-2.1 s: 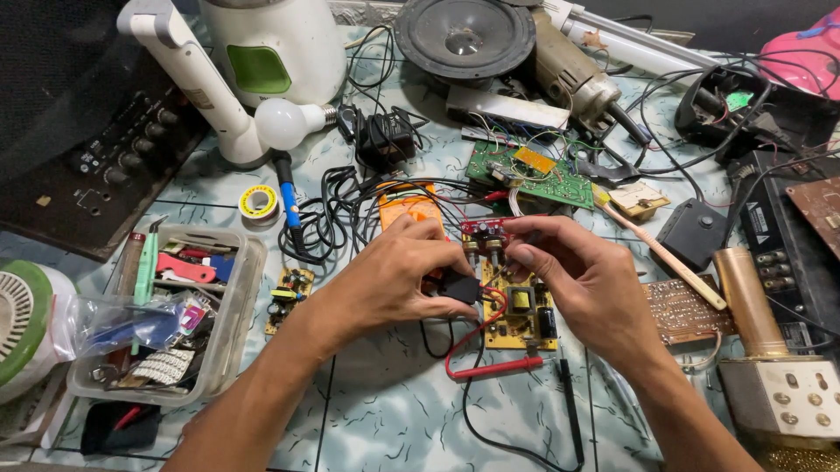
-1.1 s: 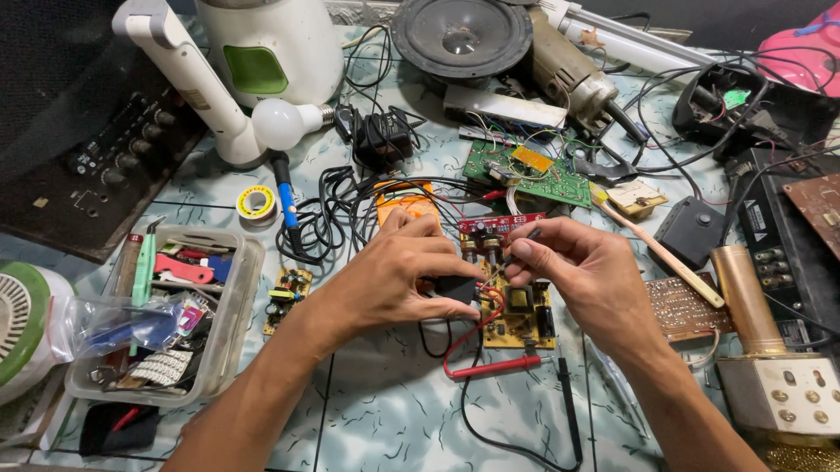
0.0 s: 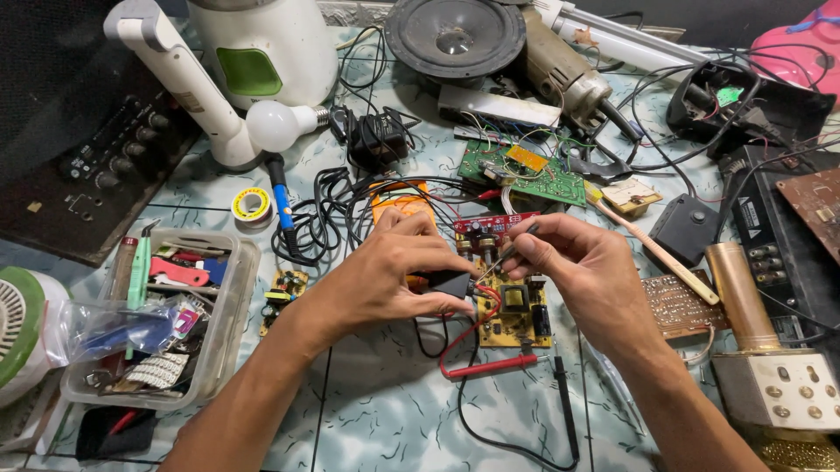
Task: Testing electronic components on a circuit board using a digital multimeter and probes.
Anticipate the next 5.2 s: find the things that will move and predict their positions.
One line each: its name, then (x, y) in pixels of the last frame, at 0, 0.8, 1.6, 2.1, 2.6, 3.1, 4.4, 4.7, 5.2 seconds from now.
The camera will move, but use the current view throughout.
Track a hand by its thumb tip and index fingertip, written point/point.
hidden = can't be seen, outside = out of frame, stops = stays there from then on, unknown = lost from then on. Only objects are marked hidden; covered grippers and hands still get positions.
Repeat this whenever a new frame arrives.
small thin screwdriver: (507, 254) (488, 273) (493, 271) (494, 277) (494, 282) hidden hidden hidden hidden
left hand: (466, 318)/(481, 276) (470, 313)/(476, 271) (472, 314)/(480, 271) (469, 312)/(475, 268) (464, 315)/(476, 276) (469, 313)/(469, 279) (468, 312)/(465, 281) stops
right hand: (516, 240)/(506, 241) (504, 267)/(500, 262) (488, 279)/(493, 266) (490, 291)/(480, 274) (486, 286)/(487, 279) (501, 279)/(482, 267) (481, 313)/(465, 299) (484, 299)/(471, 280) (482, 304)/(468, 297)

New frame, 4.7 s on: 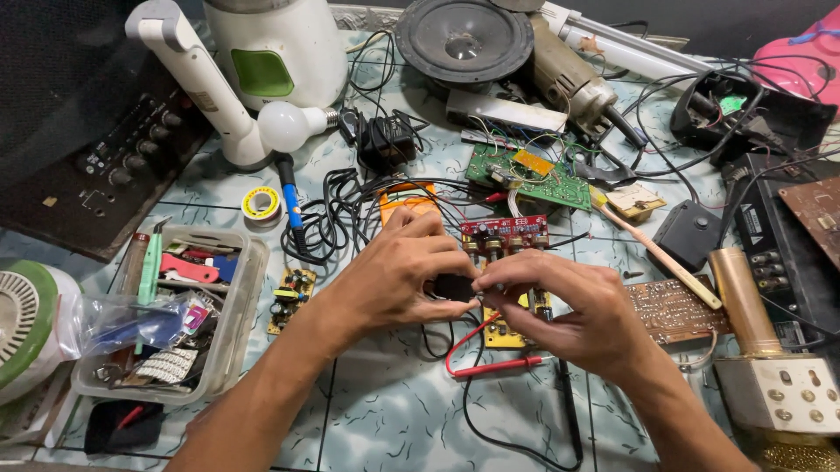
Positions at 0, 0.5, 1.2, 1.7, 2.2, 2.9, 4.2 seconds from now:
small black power adapter: (453, 287) (451, 285) (451, 285) (452, 286) (452, 286) (453, 287) (443, 302)
left hand: (476, 312)/(470, 282) (469, 308)/(468, 277) (468, 312)/(472, 278) (473, 309)/(470, 282) (475, 312)/(470, 280) (470, 311)/(471, 280) (454, 332)/(456, 297)
right hand: (491, 300)/(479, 280) (490, 304)/(476, 296) (505, 292)/(486, 292) (500, 295)/(501, 285) (500, 293)/(491, 290) (511, 290)/(487, 295) (492, 304)/(467, 304)

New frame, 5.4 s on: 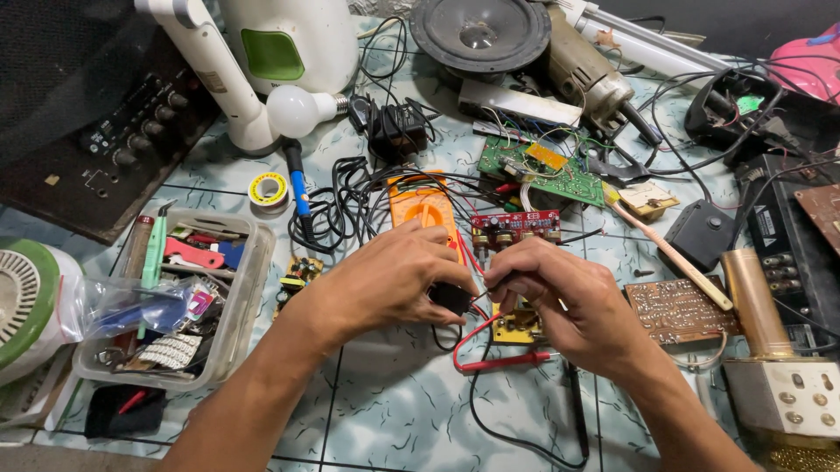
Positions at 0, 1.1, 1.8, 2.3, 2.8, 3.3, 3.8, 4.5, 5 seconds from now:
small thin screwdriver: (486, 292) (490, 283) (493, 274) (496, 273) (496, 275) (496, 288) (495, 289) hidden hidden
left hand: (456, 331)/(470, 295) (456, 333)/(474, 301) (457, 330)/(476, 298) (454, 331)/(470, 296) (461, 325)/(465, 296) (468, 321)/(465, 293) (469, 321)/(464, 293) (462, 321)/(460, 293) (462, 320)/(456, 295)
right hand: (517, 276)/(492, 282) (509, 257)/(496, 264) (508, 256)/(495, 256) (498, 269)/(502, 273) (499, 267)/(503, 273) (491, 292)/(499, 287) (488, 294)/(492, 287) (497, 308)/(494, 302) (479, 337)/(479, 304)

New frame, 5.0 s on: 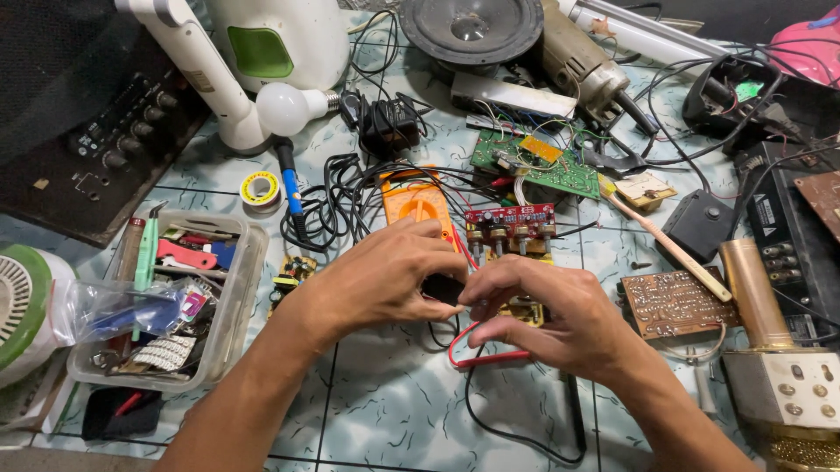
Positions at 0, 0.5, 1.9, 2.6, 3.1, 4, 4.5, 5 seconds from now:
right hand: (470, 335)/(469, 301) (500, 295)/(472, 306) (500, 300)/(482, 311) (514, 298)/(477, 304) (479, 320)/(482, 307) (516, 271)/(483, 283) (505, 267)/(484, 271) (504, 252)/(490, 247)

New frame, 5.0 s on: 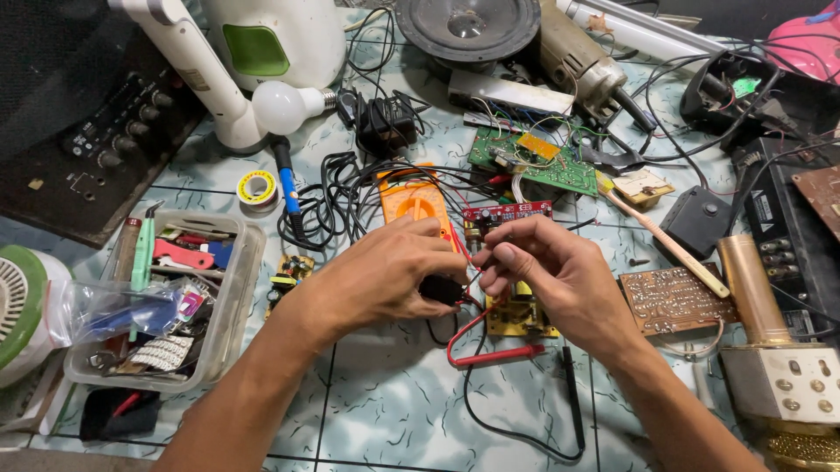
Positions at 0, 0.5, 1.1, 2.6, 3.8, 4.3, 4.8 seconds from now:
right hand: (502, 249)/(488, 244) (499, 248)/(497, 252) (502, 247)/(497, 251) (523, 285)/(471, 298) (486, 294)/(477, 293) (481, 297)/(478, 291) (485, 298)/(480, 285)

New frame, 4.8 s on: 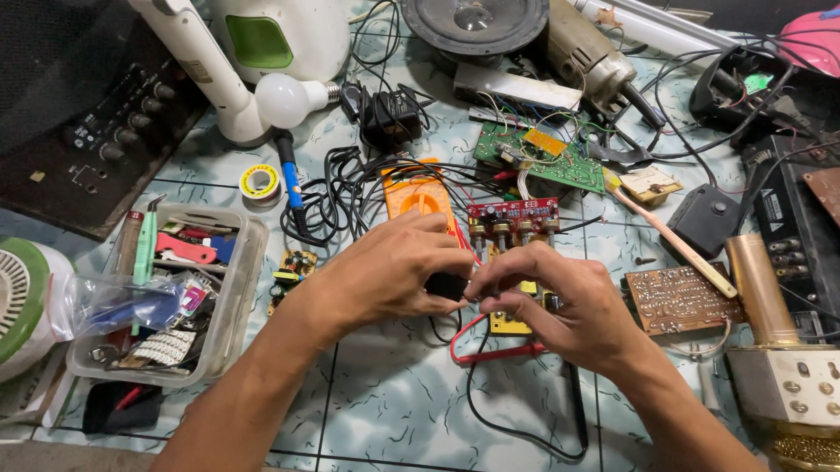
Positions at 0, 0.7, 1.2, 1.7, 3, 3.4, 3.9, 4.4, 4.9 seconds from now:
small black power adapter: (446, 285) (456, 276) (457, 279) (457, 281) (461, 276) (455, 267) stops
red multimeter probe: (501, 353) (501, 353) (501, 353) (501, 353) (501, 353) (501, 353) (501, 353) (460, 357) hidden
left hand: (457, 313)/(460, 282) (469, 268)/(454, 267) (473, 266)/(463, 265) (469, 268)/(469, 264) (477, 258)/(465, 263) (471, 268)/(462, 251) (474, 279)/(460, 253) (476, 281)/(459, 251) (485, 284)/(469, 251)
right hand: (489, 297)/(484, 284) (527, 273)/(500, 278) (533, 263)/(502, 273) (533, 249)/(513, 247) (533, 248)/(514, 234) (483, 283)/(482, 258) (489, 275)/(489, 269) (454, 337)/(460, 326) (442, 353)/(452, 348)

